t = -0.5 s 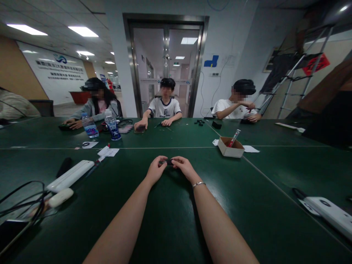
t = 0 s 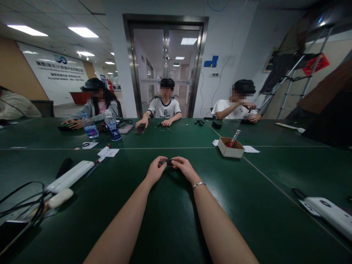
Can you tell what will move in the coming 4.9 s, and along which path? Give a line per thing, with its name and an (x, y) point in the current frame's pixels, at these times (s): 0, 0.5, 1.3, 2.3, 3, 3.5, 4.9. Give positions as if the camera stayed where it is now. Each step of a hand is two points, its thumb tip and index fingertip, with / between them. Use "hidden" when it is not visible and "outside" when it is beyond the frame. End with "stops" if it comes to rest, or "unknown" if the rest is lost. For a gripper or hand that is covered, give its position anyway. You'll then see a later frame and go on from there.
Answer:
right hand: (171, 162)/(171, 160) (171, 162)/(171, 160) (171, 162)/(171, 160) (171, 162)/(171, 160) (171, 162)/(171, 160) (171, 162)/(171, 160) (167, 168)/(169, 165)

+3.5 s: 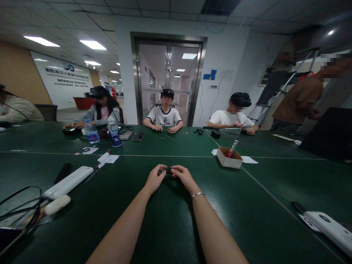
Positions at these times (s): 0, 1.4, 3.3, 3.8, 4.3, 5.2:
small black plastic part: (168, 171) (167, 172) hidden (186, 195) (166, 177) (170, 174)
right hand: (171, 170)/(170, 169) (167, 177)/(168, 173) unknown

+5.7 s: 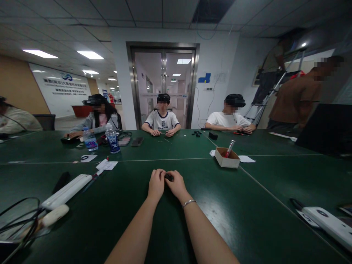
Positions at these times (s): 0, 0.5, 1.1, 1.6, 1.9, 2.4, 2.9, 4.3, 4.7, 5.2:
right hand: (167, 179)/(165, 176) (168, 179)/(166, 175) (170, 176)/(168, 172) (168, 173)/(169, 173) stops

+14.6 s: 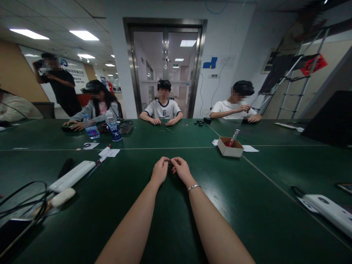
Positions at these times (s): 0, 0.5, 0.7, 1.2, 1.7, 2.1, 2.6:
right hand: (170, 159)/(171, 161) (170, 159)/(171, 161) (170, 159)/(171, 161) (170, 159)/(171, 161) (170, 159)/(171, 161) (170, 159)/(172, 161) (167, 166)/(168, 162)

